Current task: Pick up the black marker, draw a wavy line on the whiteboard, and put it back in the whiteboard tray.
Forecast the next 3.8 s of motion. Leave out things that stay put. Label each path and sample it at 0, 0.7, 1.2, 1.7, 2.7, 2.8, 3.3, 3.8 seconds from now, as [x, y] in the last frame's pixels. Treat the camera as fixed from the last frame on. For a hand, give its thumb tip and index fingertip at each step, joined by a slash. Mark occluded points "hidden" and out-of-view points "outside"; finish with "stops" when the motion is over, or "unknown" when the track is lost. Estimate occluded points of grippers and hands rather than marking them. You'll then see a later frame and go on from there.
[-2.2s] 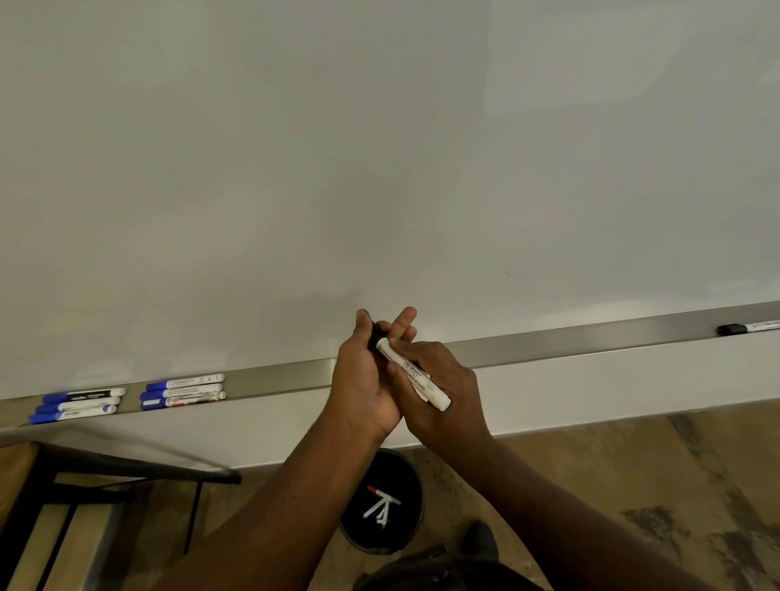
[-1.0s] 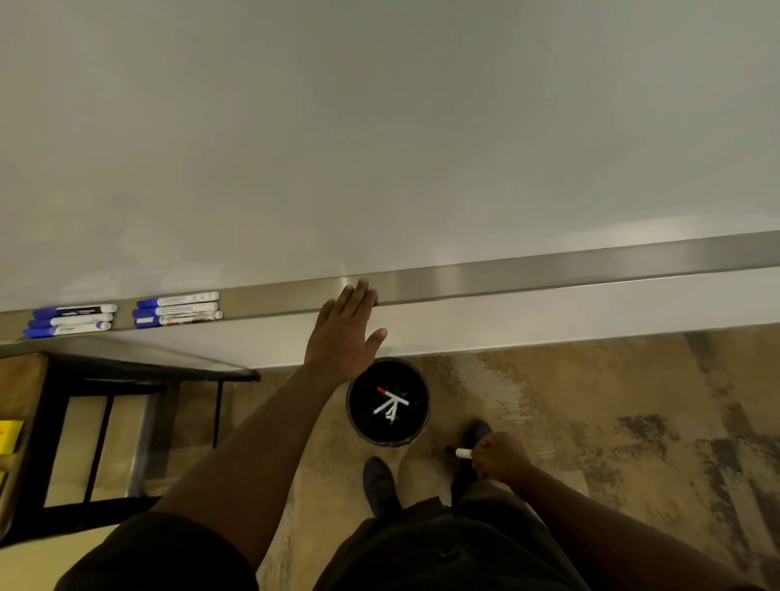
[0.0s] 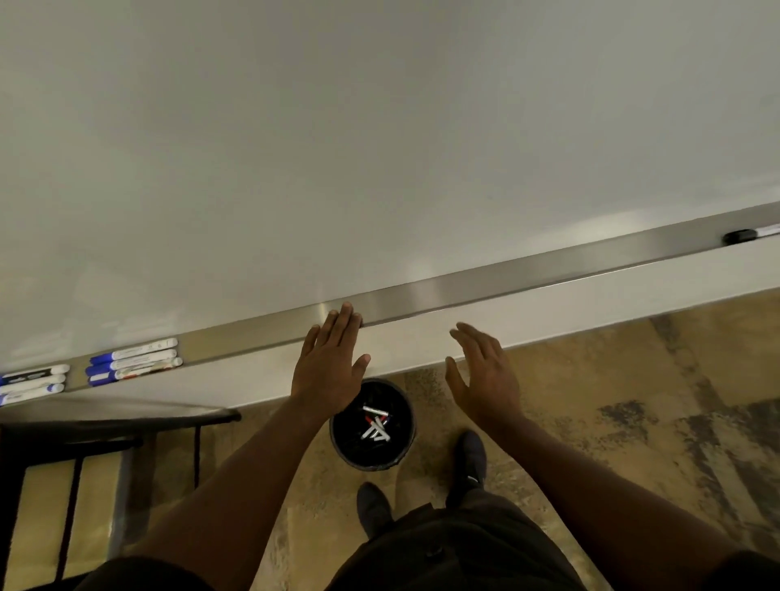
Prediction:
black whiteboard marker: [768, 230] [768, 230] [768, 230] [765, 237] [602, 273] [607, 271] [581, 257] [563, 185]
black marker cap: [737, 236] [737, 236] [737, 236] [737, 236] [549, 283] [539, 280] [492, 262] [369, 170]
left hand: [365, 353]/[353, 309] [519, 311]/[525, 267] [545, 309]/[560, 265] [593, 301]/[596, 258] [555, 290]/[563, 277] [548, 288]/[563, 277] [488, 280]/[508, 274] [350, 224]/[396, 195]
right hand: [449, 359]/[454, 332] [628, 273]/[638, 245] [765, 249]/[759, 230] [778, 239]/[754, 232] [614, 267]/[600, 258] [616, 265]/[602, 259] [580, 255]/[591, 250] [607, 191]/[589, 153]

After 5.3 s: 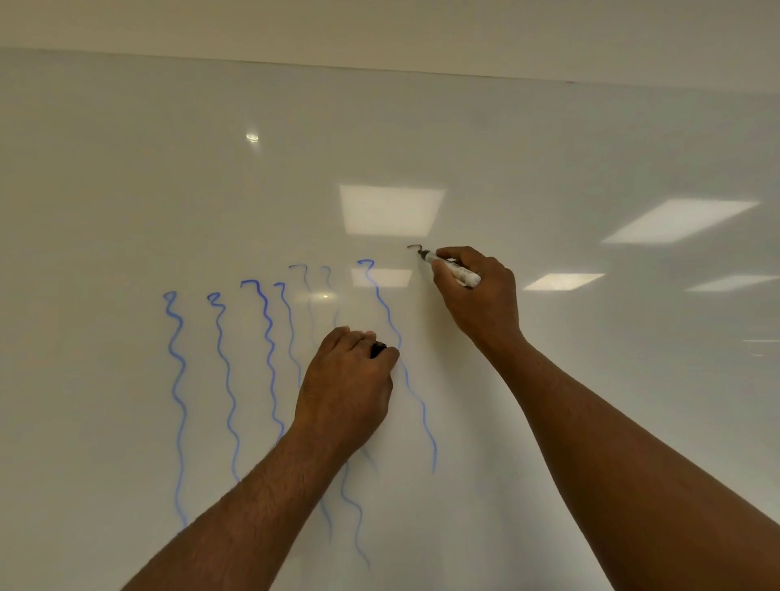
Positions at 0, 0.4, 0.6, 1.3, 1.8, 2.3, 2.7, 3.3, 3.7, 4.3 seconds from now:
black whiteboard marker: [450, 268] [486, 338] [511, 411] outside outside outside outside outside outside outside
black marker cap: [378, 350] [377, 352] [375, 358] [354, 563] outside outside outside outside outside outside
left hand: [375, 378]/[383, 358] [372, 382]/[382, 361] [370, 386]/[379, 364] [374, 568]/[396, 539] outside outside outside outside outside outside
right hand: [439, 260]/[437, 258] [475, 332]/[471, 328] [499, 403]/[496, 394] outside outside outside outside outside outside outside

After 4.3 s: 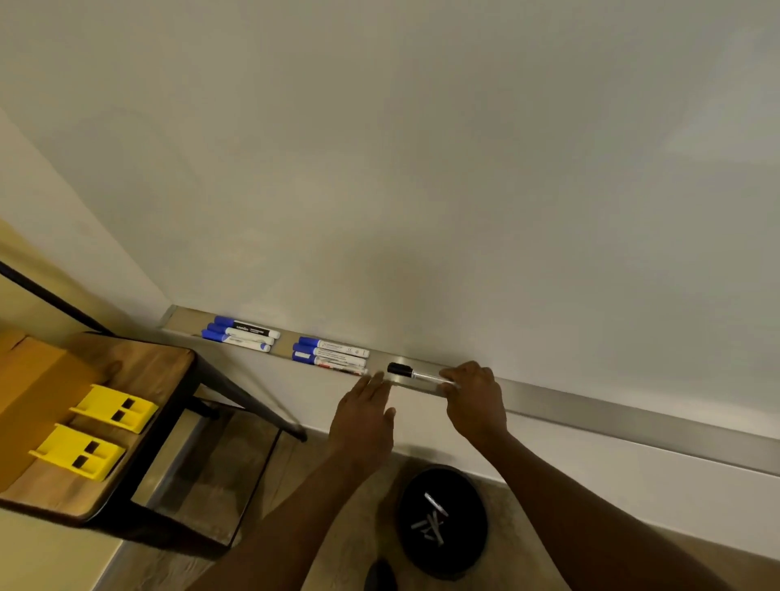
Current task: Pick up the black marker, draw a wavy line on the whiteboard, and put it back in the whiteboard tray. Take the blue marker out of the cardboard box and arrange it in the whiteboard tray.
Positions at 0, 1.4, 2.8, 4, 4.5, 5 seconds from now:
cardboard box: [30, 402] [30, 402] [30, 402] [30, 402] [12, 402] outside
left hand: [395, 402]/[385, 369] [393, 416]/[388, 375] [269, 549]/[233, 513] outside outside outside
right hand: [449, 382]/[439, 372] [460, 409]/[468, 389] [316, 513]/[309, 468] [0, 406]/[13, 371] outside/[6, 329] outside

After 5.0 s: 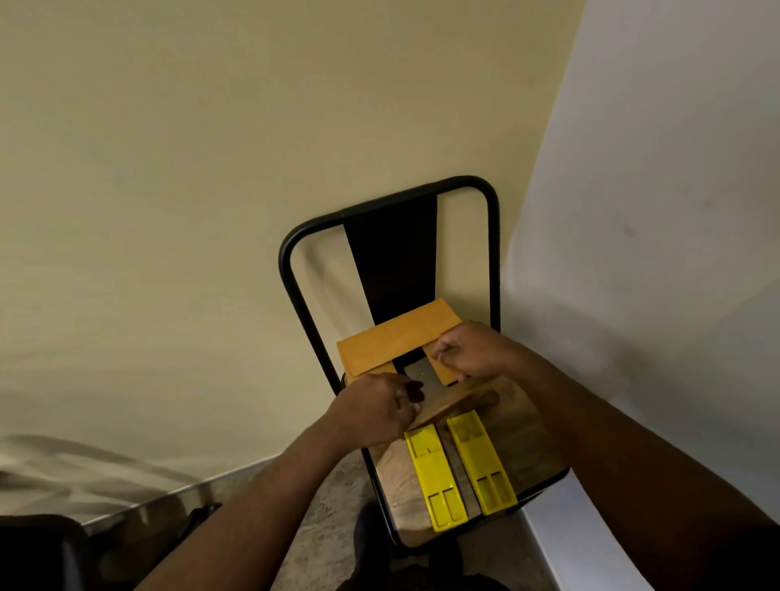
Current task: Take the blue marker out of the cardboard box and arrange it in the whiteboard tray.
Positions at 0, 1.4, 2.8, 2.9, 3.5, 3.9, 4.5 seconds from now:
blue-capped marker with black label: hidden [369, 400] hidden hidden [386, 393] [424, 371] [427, 366]
left hand: [418, 401]/[406, 414] [378, 427]/[325, 369] [339, 350]/[342, 351] [338, 351]/[342, 350] [334, 354]/[337, 352] [370, 347]/[371, 340] [419, 334]/[438, 349]
right hand: [440, 353]/[431, 360] [458, 339]/[456, 328] [370, 399]/[377, 396] [370, 400]/[375, 397] [378, 389]/[379, 395] [419, 365]/[414, 374] [414, 360]/[406, 365]

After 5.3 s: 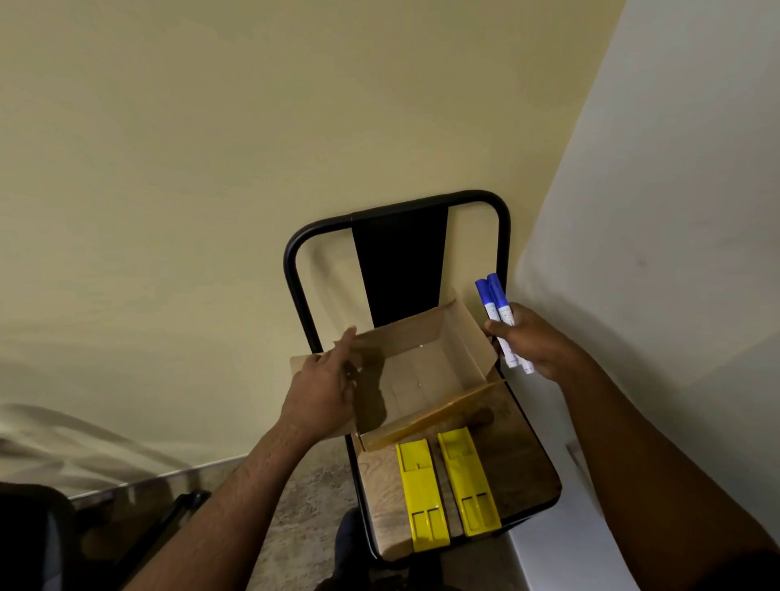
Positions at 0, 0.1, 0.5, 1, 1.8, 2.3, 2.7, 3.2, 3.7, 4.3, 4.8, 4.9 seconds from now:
cardboard box: [414, 378] [411, 375] [411, 377] [414, 376] [403, 384] [397, 377] [403, 372] [406, 366] stops
blue-capped white marker: [511, 323] [503, 326] [478, 349] [513, 353] [455, 308] [451, 327] [468, 328] [503, 416] outside outside outside outside
blue-capped marker with red print: [496, 323] [489, 326] [465, 353] [498, 353] [457, 324] [451, 343] [469, 343] [488, 402] outside outside outside outside
blue-capped marker with black label: hidden hidden hidden hidden hidden hidden hidden [481, 409] outside outside hidden hidden
left hand: [353, 382]/[348, 322] [352, 378]/[342, 321] [366, 378]/[350, 325] [403, 360]/[400, 325] [382, 386]/[351, 345] [393, 417]/[361, 371] [396, 411]/[359, 351] [464, 407]/[456, 380] outside outside outside outside
right hand: [487, 323]/[488, 324] [480, 326]/[476, 324] [448, 356]/[449, 346] [487, 347]/[484, 346] [448, 338]/[461, 316] [450, 359]/[460, 335] [469, 359]/[478, 336] [470, 398]/[464, 401] outside outside outside outside

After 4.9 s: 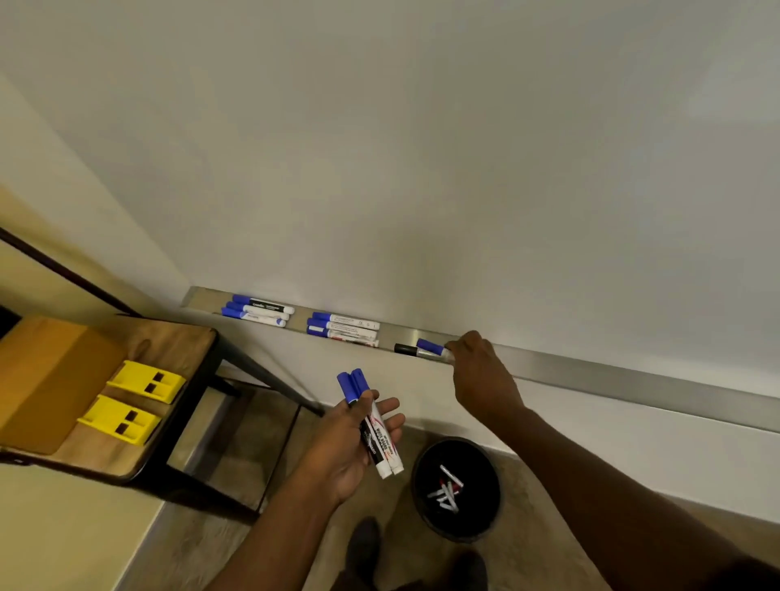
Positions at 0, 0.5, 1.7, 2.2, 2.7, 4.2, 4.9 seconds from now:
blue-capped white marker: [447, 353] [428, 341] stops
blue-capped marker with red print: [378, 420] [355, 385] [432, 331] stops
blue-capped marker with black label: [364, 426] [344, 391] [374, 375] [375, 371] [429, 345] [525, 374] [524, 374]
bunch of three blue markers, one black-labeled: [258, 311] [258, 311] [258, 311] [258, 311] [258, 311] [260, 312] [293, 319]
bunch of three blue-capped white markers: [342, 330] [342, 330] [342, 330] [342, 330] [342, 330] [342, 330] [359, 332]
left hand: [370, 397]/[382, 396] [350, 364]/[362, 363] [375, 353]/[389, 357] [375, 347]/[392, 350] [426, 334]/[435, 338] [249, 298]/[219, 295] [294, 311]/[271, 307]
right hand: [460, 368]/[448, 351] [446, 349]/[432, 334] [449, 357]/[444, 340] [426, 355]/[431, 350] [446, 360]/[443, 350] [540, 363]/[564, 364] [557, 361]/[564, 364]

